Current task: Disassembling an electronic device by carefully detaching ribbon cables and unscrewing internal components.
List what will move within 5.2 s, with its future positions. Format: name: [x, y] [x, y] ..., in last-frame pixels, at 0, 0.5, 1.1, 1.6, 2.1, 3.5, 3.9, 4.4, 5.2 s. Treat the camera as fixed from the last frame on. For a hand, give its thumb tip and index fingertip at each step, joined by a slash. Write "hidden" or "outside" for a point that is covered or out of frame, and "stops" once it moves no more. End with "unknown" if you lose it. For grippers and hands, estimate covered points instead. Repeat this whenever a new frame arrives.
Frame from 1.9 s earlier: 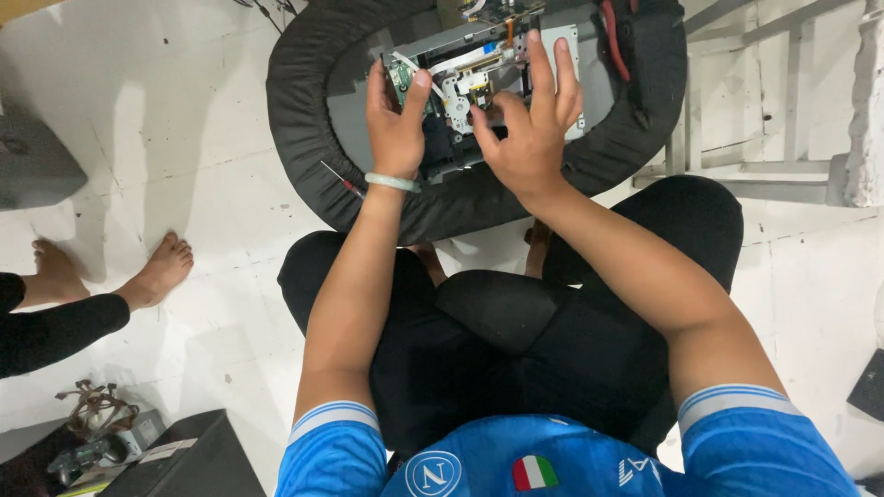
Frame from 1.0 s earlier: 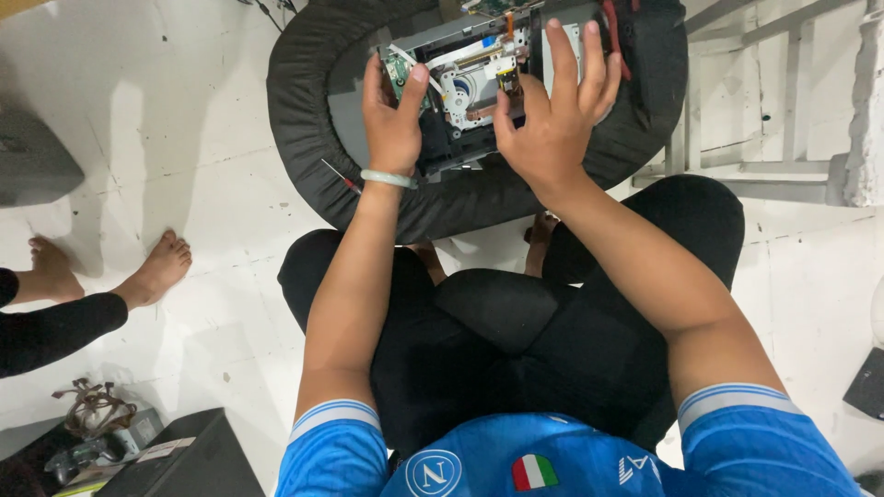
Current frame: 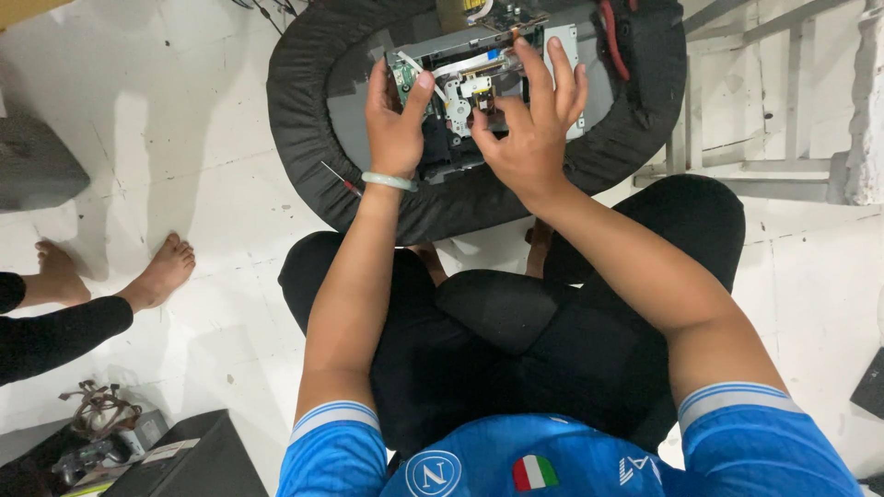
right hand: [480, 102]/[495, 115] [503, 90]/[516, 105] [500, 90]/[520, 93] [504, 92]/[521, 90] [485, 108]/[495, 108] [512, 83]/[538, 93] [498, 101]/[508, 86] [472, 109]/[488, 100] [496, 100]/[516, 98]

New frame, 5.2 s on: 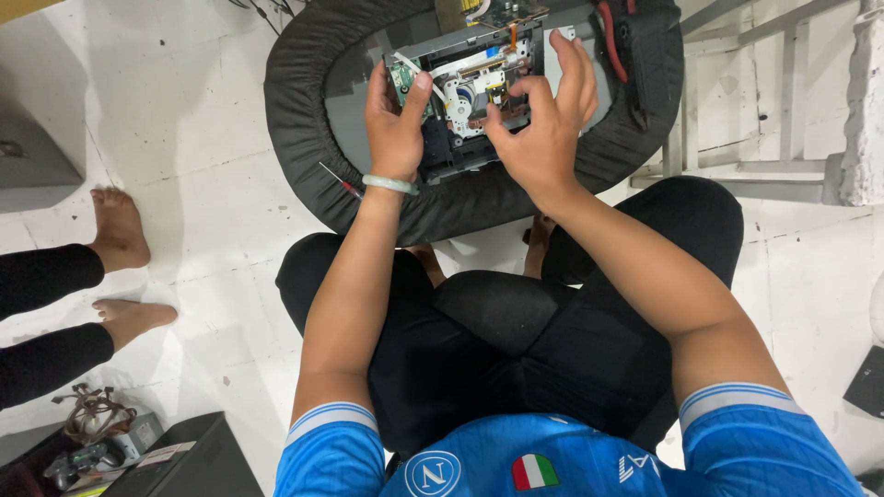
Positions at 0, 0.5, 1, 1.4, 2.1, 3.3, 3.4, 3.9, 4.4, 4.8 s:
opened optical disc drive: [464, 98] [461, 93] [457, 91] [456, 92] [338, 61] [418, 79] [416, 77] [425, 120] stops
small screwdriver with dark and red handle: [349, 189] [349, 189] [349, 189] [349, 189] [349, 189] [398, 200] [429, 199] [504, 108] [469, 113] [463, 118]
left hand: [423, 78]/[386, 58] [403, 66]/[376, 65] [400, 70]/[370, 69] [403, 69]/[364, 65] [255, 52]/[262, 40] [351, 57]/[337, 34] [351, 59]/[332, 35] [388, 78]/[378, 68] [399, 85]/[360, 64] [397, 85]/[361, 64]
right hand: [494, 101]/[515, 98] [583, 67]/[555, 46] [526, 114]/[497, 87] [509, 132]/[480, 93] [586, 53]/[570, 47] [417, 200]/[434, 197] [457, 198]/[469, 199] [528, 92]/[538, 85] [504, 108]/[499, 94] [494, 117]/[487, 104]

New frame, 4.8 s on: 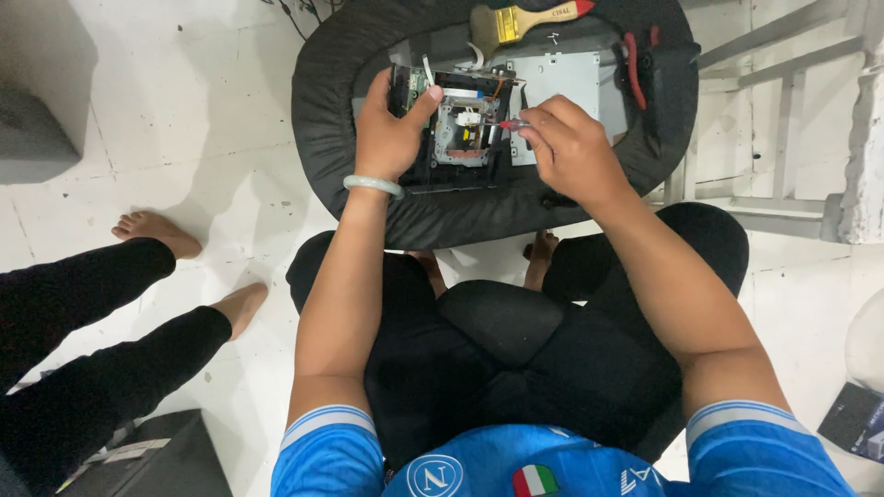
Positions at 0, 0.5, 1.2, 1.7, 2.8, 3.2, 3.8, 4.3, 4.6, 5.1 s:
opened optical disc drive: [456, 130] [456, 129] [472, 130] [476, 132] [477, 133] stops
small screwdriver with dark and red handle: [514, 124] [516, 121] [544, 102] [530, 109] [534, 120] [525, 122] [525, 123] [524, 127] [526, 121] [514, 123]
left hand: [435, 89]/[398, 67] [436, 88]/[404, 67] [443, 89]/[421, 79] [446, 93]/[432, 85] [451, 95]/[409, 87] [455, 96]/[439, 86] [452, 99]/[432, 91] [450, 99]/[441, 98] [454, 95]/[440, 88] [460, 97]/[449, 95]
right hand: [526, 128]/[521, 116] [527, 128]/[522, 113] [542, 94]/[542, 94] [524, 107]/[526, 107] [528, 121]/[531, 116] [527, 104]/[560, 129] [522, 120]/[544, 125] [536, 130]/[540, 137] [530, 115]/[544, 91] [514, 130]/[520, 134]

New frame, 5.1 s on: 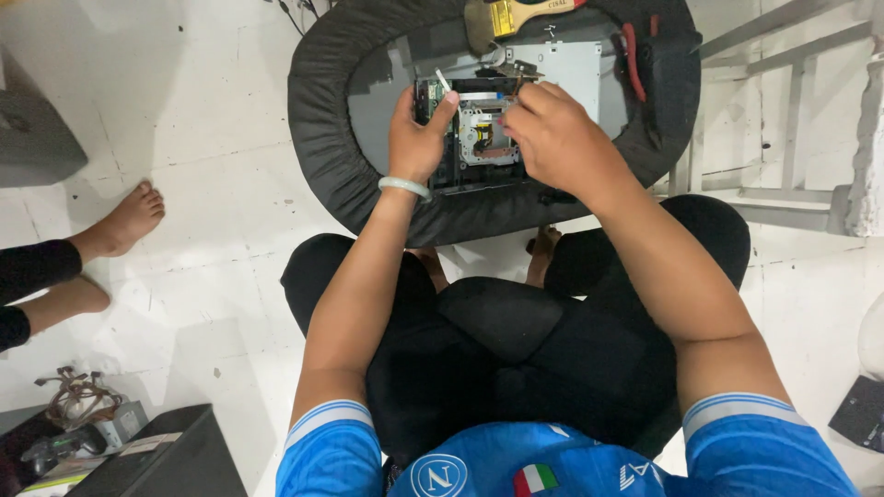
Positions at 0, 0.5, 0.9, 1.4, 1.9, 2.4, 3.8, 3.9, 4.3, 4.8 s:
opened optical disc drive: [477, 133] [474, 132] [475, 133] [476, 132] [475, 130] [473, 123] [474, 120] [474, 120] [475, 113] [473, 109]
small screwdriver with dark and red handle: [504, 120] [496, 116] [503, 118] [504, 120] [508, 120] [511, 109] [496, 125] [505, 126] [509, 109] [527, 109]
left hand: [453, 93]/[444, 91] [449, 94]/[424, 84] [449, 95]/[435, 87] [450, 94]/[435, 86] [449, 93]/[429, 84] [442, 88]/[406, 80] [444, 84]/[432, 76] [444, 84]/[418, 75] [438, 79]/[398, 75] [434, 77]/[406, 62]
right hand: [509, 125]/[515, 129] [512, 127]/[493, 118] [519, 121]/[498, 94] [517, 126]/[496, 106] [526, 119]/[506, 89] [513, 123]/[524, 85] [514, 128]/[492, 117] [509, 128]/[502, 110] [503, 121]/[528, 100] [493, 98]/[542, 70]

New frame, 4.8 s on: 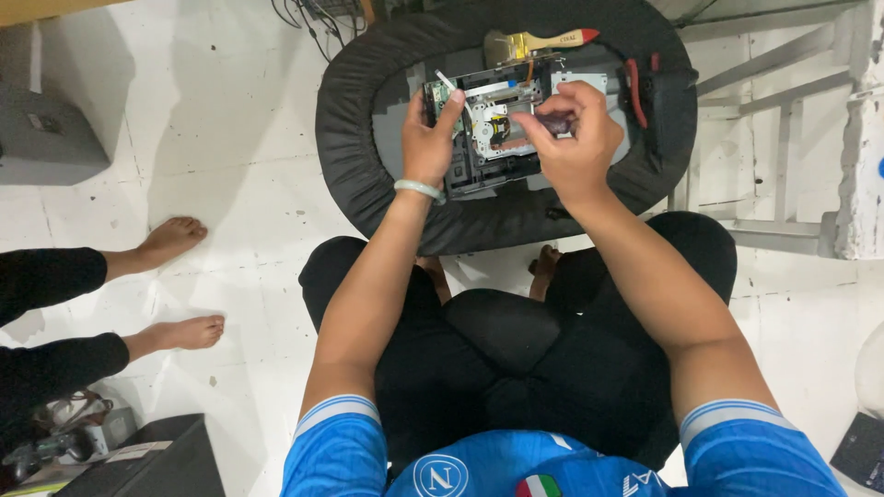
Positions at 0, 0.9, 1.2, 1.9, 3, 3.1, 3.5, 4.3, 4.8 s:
small screwdriver with dark and red handle: [544, 124] [520, 106] [528, 105] [521, 103] stops
right hand: [513, 114]/[559, 90] [523, 106]/[534, 100] [540, 102]/[546, 96] [538, 103]/[526, 74] [543, 99]/[534, 91] [528, 105]/[532, 97] [527, 99]/[538, 88] [538, 102]/[532, 93] [534, 99]/[548, 83]

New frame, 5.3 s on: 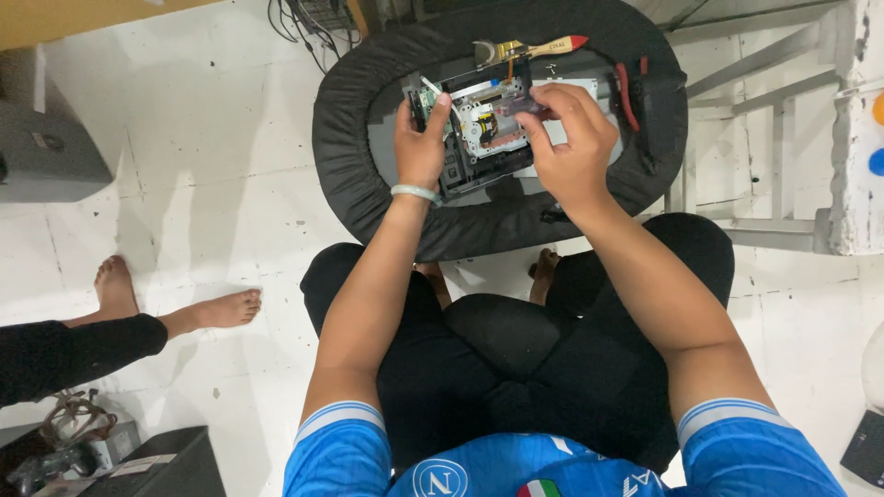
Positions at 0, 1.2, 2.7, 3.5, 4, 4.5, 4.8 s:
opened optical disc drive: [479, 126] [479, 127] [484, 129] [474, 116] [466, 105] [466, 105] [454, 96]
small screwdriver with dark and red handle: [514, 106] [514, 105] hidden [625, 170] hidden hidden hidden
left hand: [445, 96]/[411, 95] [444, 97]/[431, 88] [475, 107]/[445, 93] [434, 93]/[395, 89] [421, 83]/[403, 70] [422, 83]/[391, 75] [404, 80]/[376, 73]
right hand: [519, 110]/[534, 96] [543, 103]/[538, 94] [502, 121]/[506, 122] [577, 116]/[572, 122] [552, 143]/[544, 147] [557, 138]/[554, 136] [549, 142]/[548, 144]

